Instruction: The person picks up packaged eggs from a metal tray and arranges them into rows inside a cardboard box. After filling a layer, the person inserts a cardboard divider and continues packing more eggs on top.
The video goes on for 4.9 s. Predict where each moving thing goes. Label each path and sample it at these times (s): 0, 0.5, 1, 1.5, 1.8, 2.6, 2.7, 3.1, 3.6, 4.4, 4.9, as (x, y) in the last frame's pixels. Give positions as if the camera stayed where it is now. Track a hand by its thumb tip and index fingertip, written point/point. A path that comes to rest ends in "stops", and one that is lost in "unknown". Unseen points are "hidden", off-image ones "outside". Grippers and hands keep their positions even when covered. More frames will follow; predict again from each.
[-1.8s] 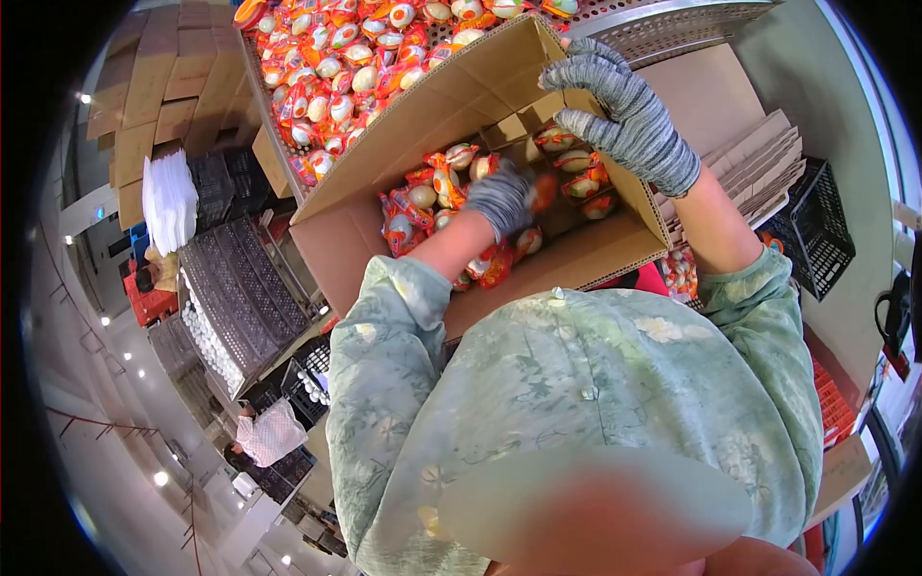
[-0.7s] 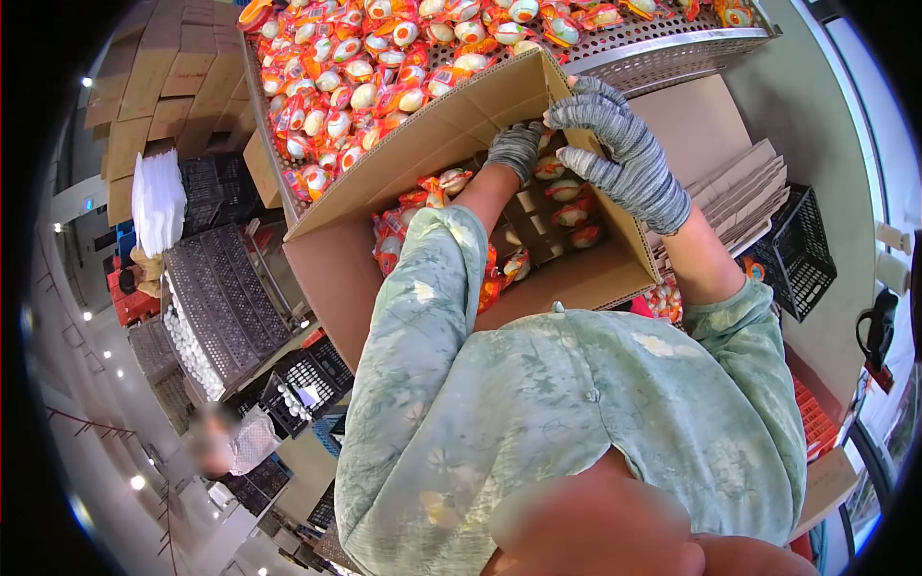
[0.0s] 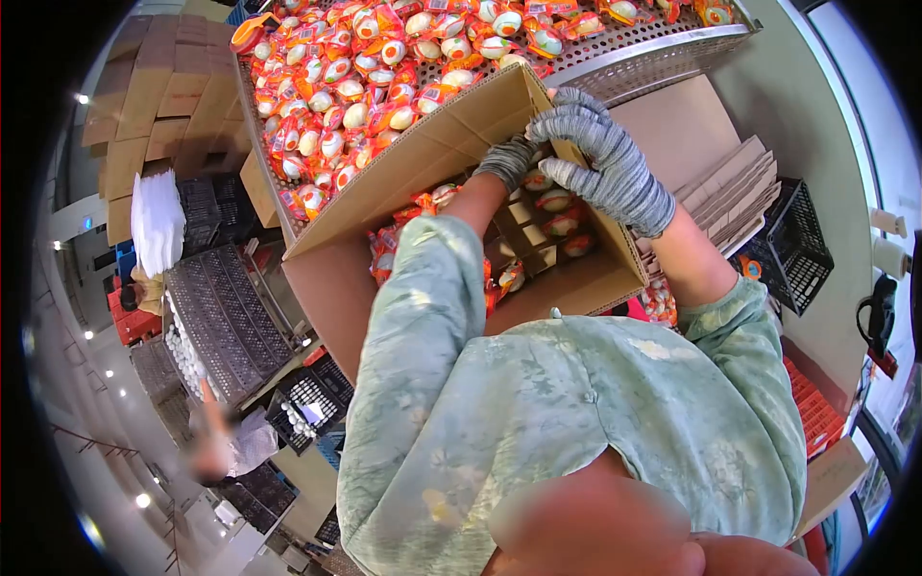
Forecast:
egg in orange wrapper: hidden (470, 244) (477, 242) (488, 220) (525, 262) (494, 302) (500, 285) (532, 263) (547, 261) stops
left hand: (538, 152)/(543, 131) (474, 251)/(460, 238) (479, 258)/(478, 235) (493, 230)/(489, 204) (537, 276)/(517, 245) (494, 308)/(511, 288) (497, 287)/(507, 267) (535, 276)/(520, 251) (546, 272)/(540, 249) (541, 278)/(547, 258) (541, 264)/(544, 248)

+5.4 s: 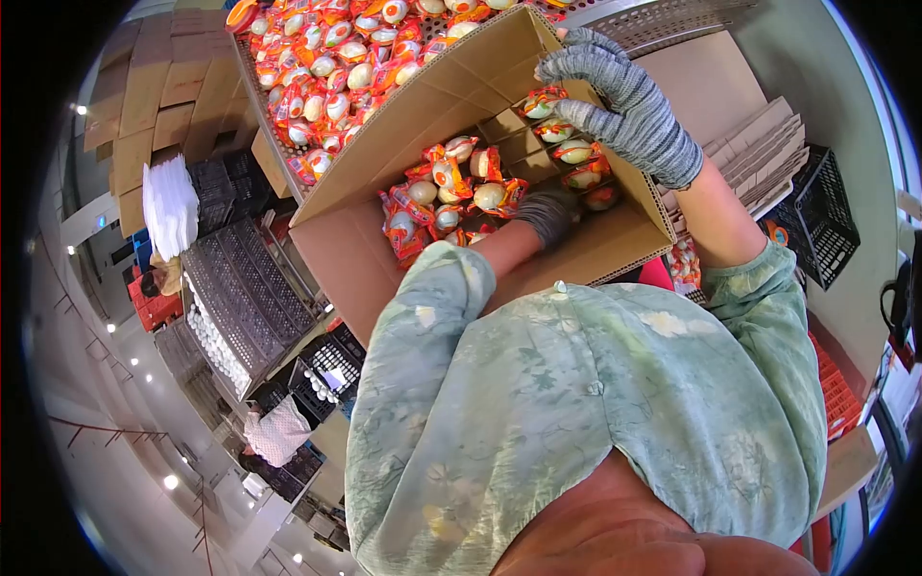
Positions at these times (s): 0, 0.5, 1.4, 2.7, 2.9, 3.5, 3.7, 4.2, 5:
egg in orange wrapper: (490, 196) (505, 197) (548, 230) (555, 194) stops
egg in orange wrapper: hidden hidden (459, 165) (459, 165) (459, 165) (486, 160) (501, 153) (540, 176) (541, 167)
left hand: (569, 212)/(570, 205) (497, 207)/(508, 182) (557, 240)/(548, 208) (565, 213)/(562, 189) (560, 218)/(564, 194) (489, 175)/(488, 139) (498, 169)/(491, 144) (518, 177)/(511, 155) (542, 190)/(529, 147)

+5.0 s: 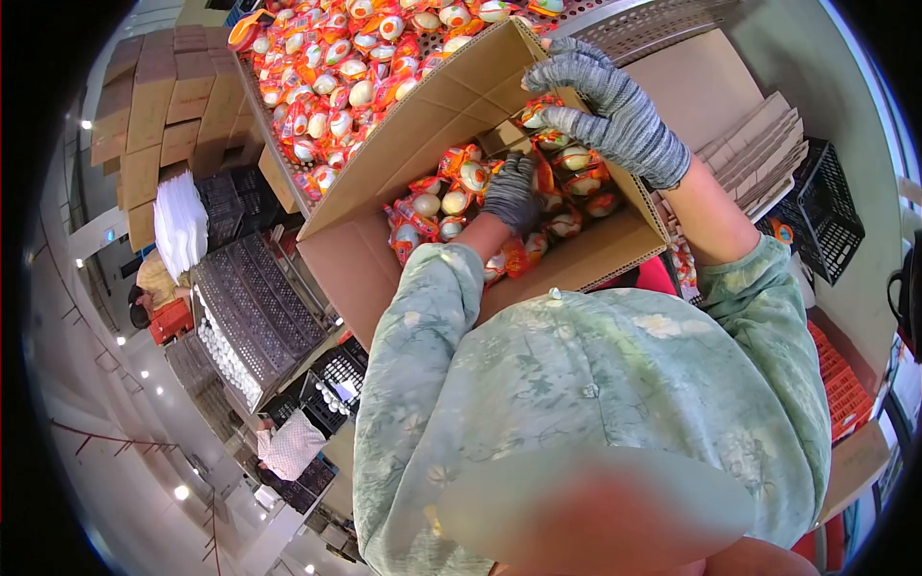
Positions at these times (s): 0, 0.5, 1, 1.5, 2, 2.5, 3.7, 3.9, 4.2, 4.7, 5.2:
egg in orange wrapper: (474, 176) (474, 176) (474, 176) (474, 176) (474, 174) (493, 163) (515, 144) (517, 144) (519, 151) stops
left hand: (542, 198)/(528, 157) (526, 190)/(531, 163) (529, 181)/(533, 158) (508, 182)/(515, 166) (475, 184)/(446, 163) (507, 169)/(487, 151) (510, 164)/(514, 145) (510, 168)/(511, 141) (514, 179)/(512, 151) (520, 166)/(520, 148) (513, 160)/(511, 146)

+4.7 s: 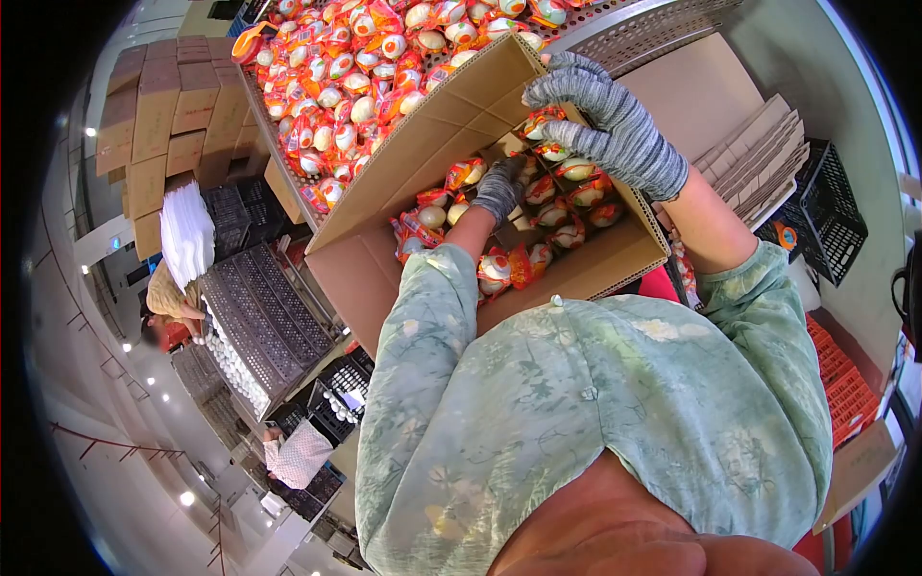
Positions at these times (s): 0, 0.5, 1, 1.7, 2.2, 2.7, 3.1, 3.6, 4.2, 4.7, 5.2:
egg in orange wrapper: (468, 173) (468, 173) (468, 173) (468, 173) (468, 173) (469, 173) (498, 191) (493, 182) (460, 214) stops
egg in orange wrapper: (494, 268) (494, 268) (494, 268) (494, 268) (494, 268) (494, 268) (494, 268) (494, 268) (551, 267) (520, 220) (511, 143)
left hand: (524, 178)/(524, 160) (517, 171)/(515, 157) (521, 188)/(524, 165) (515, 176)/(519, 158) (524, 175)/(526, 155) (465, 186)/(459, 170) (501, 200)/(496, 183) (493, 188)/(483, 154) (569, 270)/(567, 236) (534, 243)/(520, 195) (509, 166)/(508, 133)

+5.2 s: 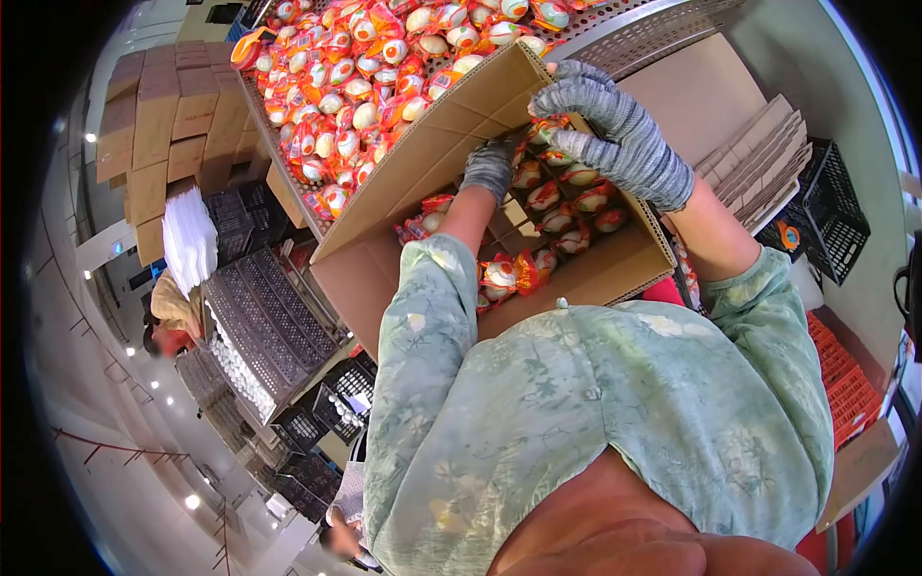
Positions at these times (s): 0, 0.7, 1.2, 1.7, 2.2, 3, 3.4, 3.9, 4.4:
open cardboard box: (494, 210) (491, 213) (489, 215) (473, 237) (477, 230) (486, 221) stops
egg in orange wrapper: (500, 274) (500, 274) (500, 274) (502, 281) (515, 261) (516, 247) (518, 250) (528, 236) (526, 237)
left hand: (513, 172)/(512, 139) (509, 169)/(511, 140) (488, 179)/(495, 149) (502, 289)/(503, 263) (518, 264)/(522, 242) (522, 254)/(512, 252) (520, 261)/(510, 236) (522, 249)/(534, 233) (527, 253)/(532, 241)

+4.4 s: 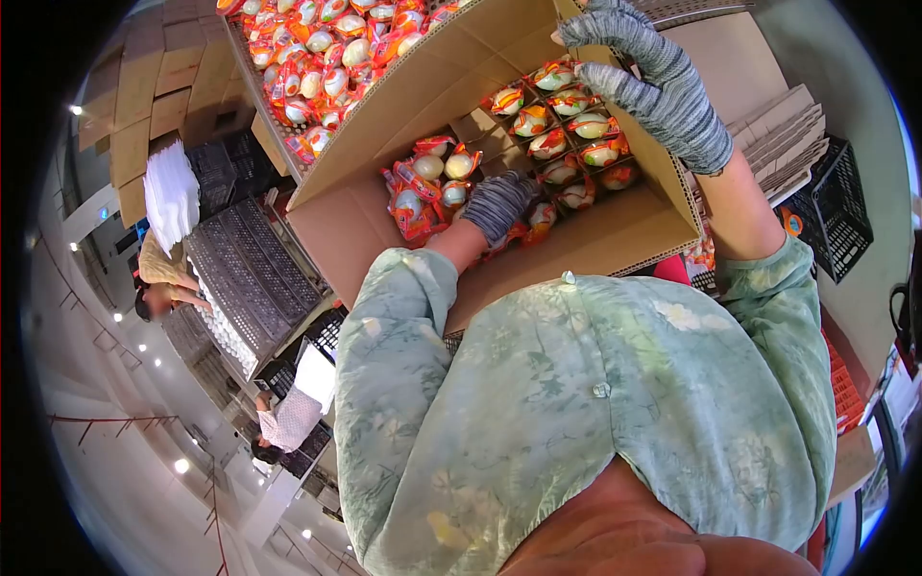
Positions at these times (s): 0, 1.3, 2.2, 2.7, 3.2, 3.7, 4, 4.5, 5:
open cardboard box: (494, 156) (494, 154) (503, 155) (491, 163) (432, 232) (402, 252) (411, 250) stops
left hand: (527, 204)/(533, 192) (550, 220)/(538, 210) (546, 229)/(541, 203) (546, 221)/(551, 206) (376, 254)/(347, 218) (375, 293)/(331, 288) stops
right hand: (590, 77)/(578, 40) (590, 78)/(577, 41) (596, 77)/(582, 43) (586, 77)/(577, 42) (495, 222)/(495, 189) (567, 208)/(571, 205) (556, 211)/(555, 205) (502, 232)/(495, 214) (504, 246)/(501, 236)

